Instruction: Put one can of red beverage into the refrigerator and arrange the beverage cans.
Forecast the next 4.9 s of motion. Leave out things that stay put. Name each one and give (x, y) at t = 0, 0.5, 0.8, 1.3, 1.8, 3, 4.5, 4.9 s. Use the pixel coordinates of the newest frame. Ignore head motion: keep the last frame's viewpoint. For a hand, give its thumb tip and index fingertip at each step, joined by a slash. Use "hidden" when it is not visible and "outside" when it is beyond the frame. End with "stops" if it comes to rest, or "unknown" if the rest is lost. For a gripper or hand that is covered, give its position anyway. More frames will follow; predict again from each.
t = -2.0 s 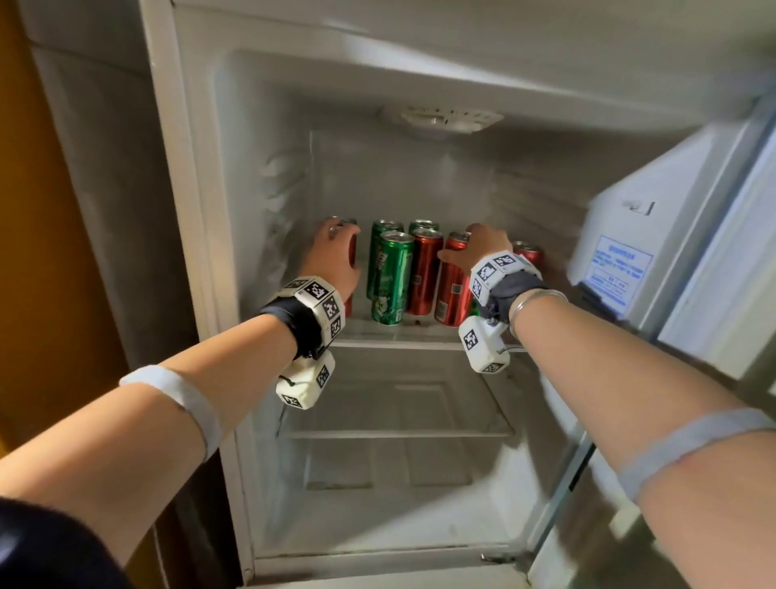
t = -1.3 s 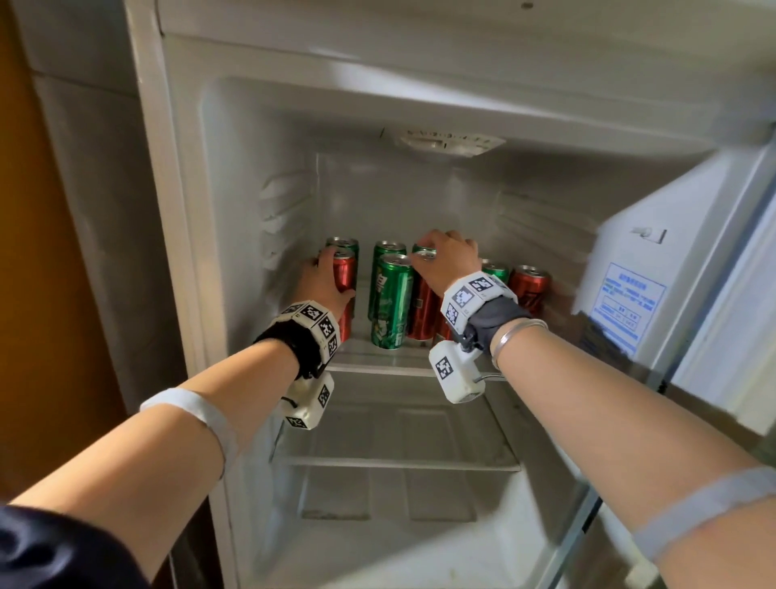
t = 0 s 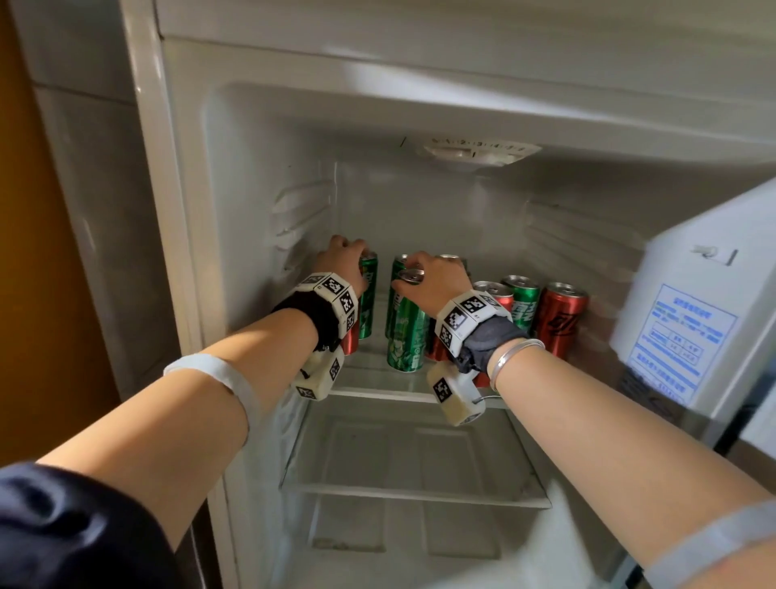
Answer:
red soda can: (350, 333) (343, 319) (341, 306) (337, 336) (335, 315) hidden (334, 305) (334, 305)
green soda can: (366, 295) (356, 294) (356, 294) (356, 294) (356, 294) (356, 294) (346, 294) (341, 287)
green soda can: (407, 322) (405, 324) (405, 324) (408, 321) (398, 323) (323, 324) stops
left hand: (365, 281)/(364, 255) (351, 284)/(333, 254) (347, 284)/(331, 260) (341, 283)/(344, 257) (327, 288)/(334, 263) (326, 294)/(328, 268) (324, 300)/(328, 263) (316, 311)/(325, 264)
right hand: (395, 279)/(408, 264) (380, 258)/(384, 248) (365, 255)/(373, 247) (387, 281)/(398, 269) (382, 305)/(390, 274) (317, 326)/(338, 279) (328, 282)/(338, 256) (357, 295)/(353, 242)

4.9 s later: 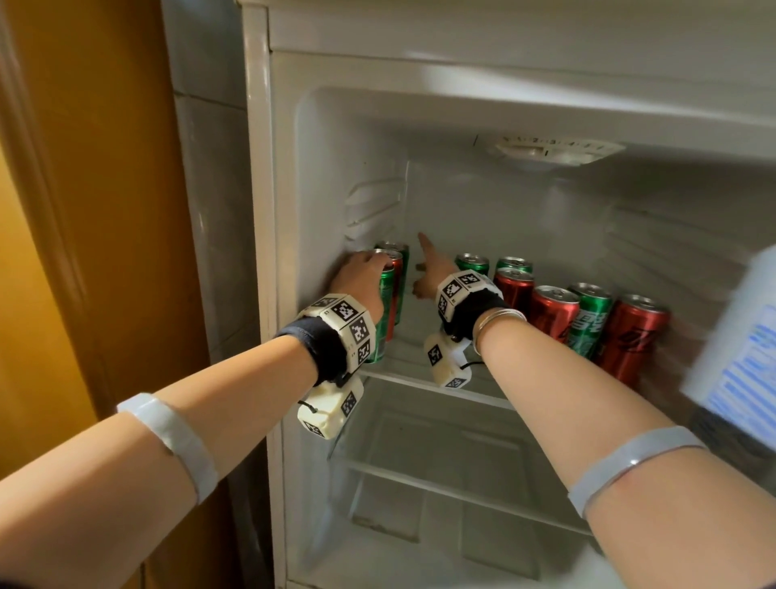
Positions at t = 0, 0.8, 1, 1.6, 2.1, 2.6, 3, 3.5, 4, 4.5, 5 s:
green soda can: (382, 313) (377, 321) (379, 321) (380, 304) (379, 314) (379, 321) (347, 284) stops
green soda can: (472, 270) (448, 295) (439, 292) (415, 303) (434, 282) (428, 289) (433, 293) (424, 282) (429, 290) (410, 257) hidden
red soda can: (513, 295) (513, 295) (513, 295) (513, 295) (513, 295) (513, 295) (513, 295) (513, 295) (513, 295) (513, 295) (490, 321)
red soda can: (552, 318) (552, 318) (552, 318) (552, 318) (552, 318) (552, 318) (552, 318) (526, 342) (445, 318) (414, 304) (406, 308)
left hand: (376, 298)/(388, 256) (380, 285)/(385, 257) (380, 285)/(385, 258) (380, 277)/(380, 249) (389, 263)/(388, 242) (392, 262)/(394, 249) (435, 277)/(440, 252) (460, 323)/(470, 287) (425, 266)/(437, 241) (404, 255)/(414, 242) (409, 254)/(417, 244)
right hand: (416, 289)/(418, 238) (441, 277)/(465, 255) (444, 292)/(463, 279) (433, 316)/(438, 308) (435, 317)/(446, 297) (420, 318)/(435, 301) (484, 270)/(486, 266) (519, 313)/(546, 290) (439, 290)/(462, 275) (411, 271)/(426, 265) (487, 295)/(503, 270)

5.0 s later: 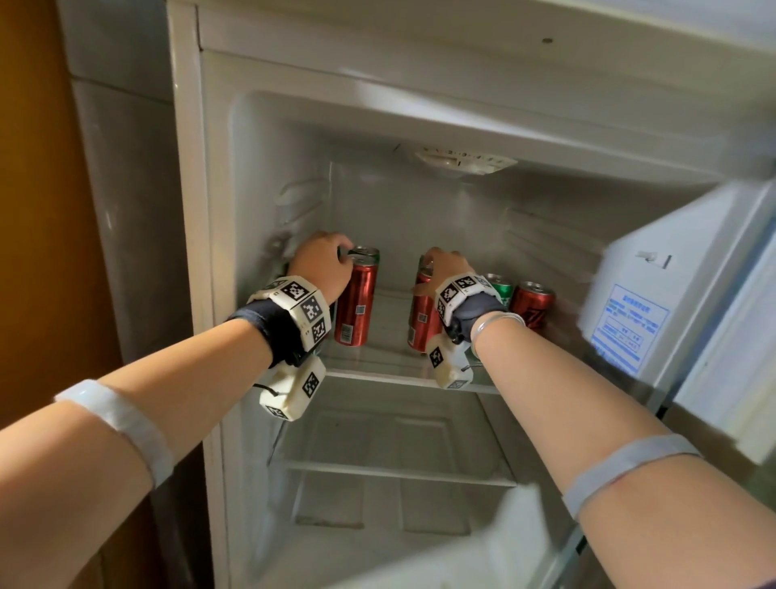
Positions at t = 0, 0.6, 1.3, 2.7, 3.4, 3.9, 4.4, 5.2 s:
green soda can: (435, 262) (435, 262) (427, 293) (393, 254) stops
red soda can: (423, 308) (347, 326) (355, 316) stops
red soda can: (355, 300) (356, 260) stops
green soda can: (500, 295) (500, 295) (500, 295) (485, 322) (458, 314) (396, 303) (390, 300) (390, 300)
red soda can: (530, 310) (530, 310) (530, 310) (530, 310) (530, 310) (530, 310) (530, 310) (513, 318)
left hand: (343, 252)/(350, 242) (329, 265)/(336, 246) (357, 254)/(358, 242) (371, 285)/(361, 254) (351, 303)/(368, 268) (350, 294)/(366, 268) (367, 273)/(364, 266) (346, 268)/(351, 273)
right hand: (414, 288)/(426, 265) (336, 291)/(349, 270) (421, 276)/(436, 259) (453, 267)/(456, 261) (447, 287)/(466, 279) (386, 275)/(397, 262) (413, 261)/(430, 253) (505, 317)/(511, 303)

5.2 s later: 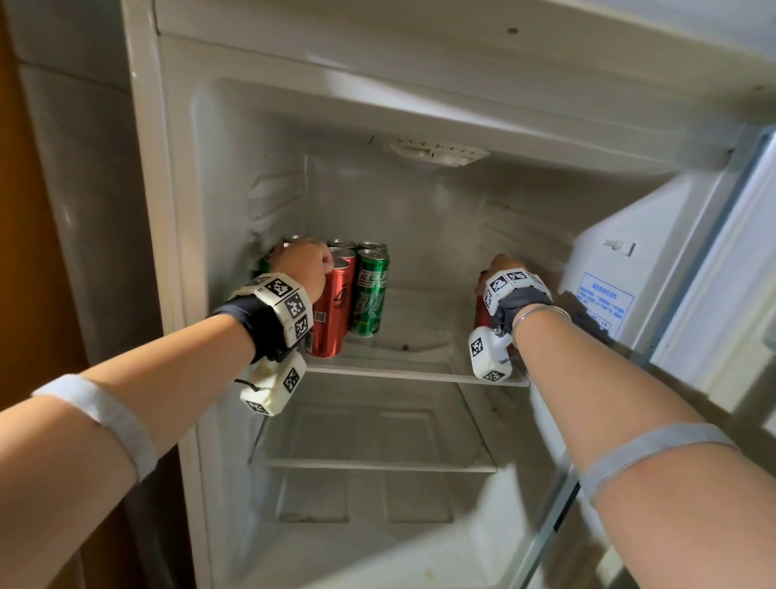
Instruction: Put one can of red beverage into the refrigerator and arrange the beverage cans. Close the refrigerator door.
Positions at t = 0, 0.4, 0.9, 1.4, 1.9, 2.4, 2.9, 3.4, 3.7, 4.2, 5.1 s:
green soda can: (266, 266) (266, 266) (300, 308) (297, 309) (297, 307) (296, 310) (298, 308) hidden hidden hidden (283, 297)
green soda can: (369, 294) (369, 294) (369, 294) (369, 294) (369, 294) (366, 254) (366, 254) (367, 253) (367, 253) (367, 253) hidden
red soda can: (487, 306) (407, 314) (361, 306) (358, 305) (359, 306) (360, 304) (361, 304) (361, 304) (365, 304) stops
left hand: (323, 262)/(328, 266) (320, 269)/(330, 268) (288, 274)/(309, 250) (288, 274)/(307, 253) (286, 280)/(304, 247) (287, 272)/(297, 248) (292, 279)/(304, 251) (324, 320)/(313, 252) (319, 313)/(314, 249) (322, 315)/(321, 248) (325, 419)/(330, 336)
right hand: (483, 307)/(488, 293) (393, 285)/(410, 270) (358, 282)/(390, 241) (355, 297)/(389, 241) (349, 305)/(386, 240) (363, 286)/(364, 277) (366, 289)/(370, 270) (352, 295)/(362, 271) (374, 292)/(381, 253) (374, 293)/(371, 287) (410, 391)/(435, 351)

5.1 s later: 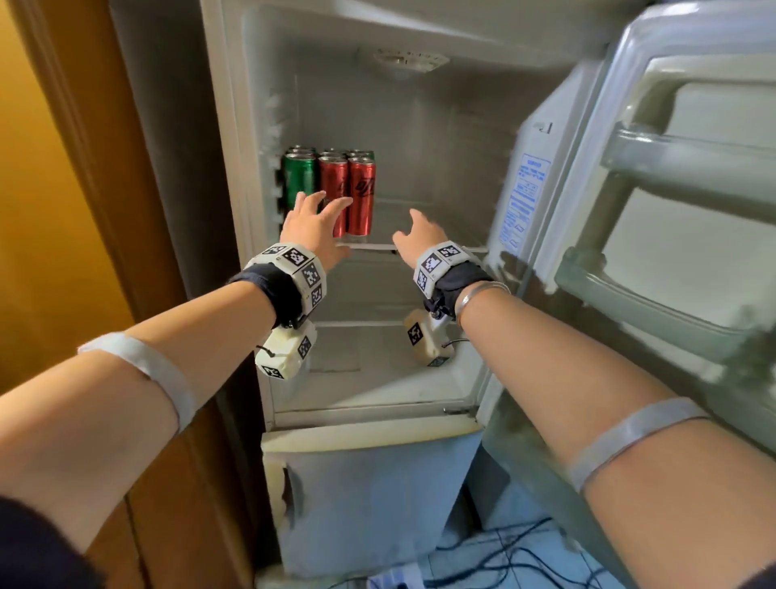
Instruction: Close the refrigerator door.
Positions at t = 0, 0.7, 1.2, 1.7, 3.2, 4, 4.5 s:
refrigerator door: (673, 273) (673, 273) (673, 273) outside (507, 335) (424, 228) (424, 221)
left hand: (346, 249)/(343, 198) (457, 361)/(451, 308) (578, 420)/(570, 365) (622, 420)/(612, 366) (269, 567)/(273, 474) (177, 366)/(149, 303) (234, 316)/(213, 263)
right hand: (400, 231)/(415, 209) (542, 347)/(544, 314) outside outside (501, 560)/(710, 416) (303, 332)/(319, 261) (339, 283)/(347, 231)

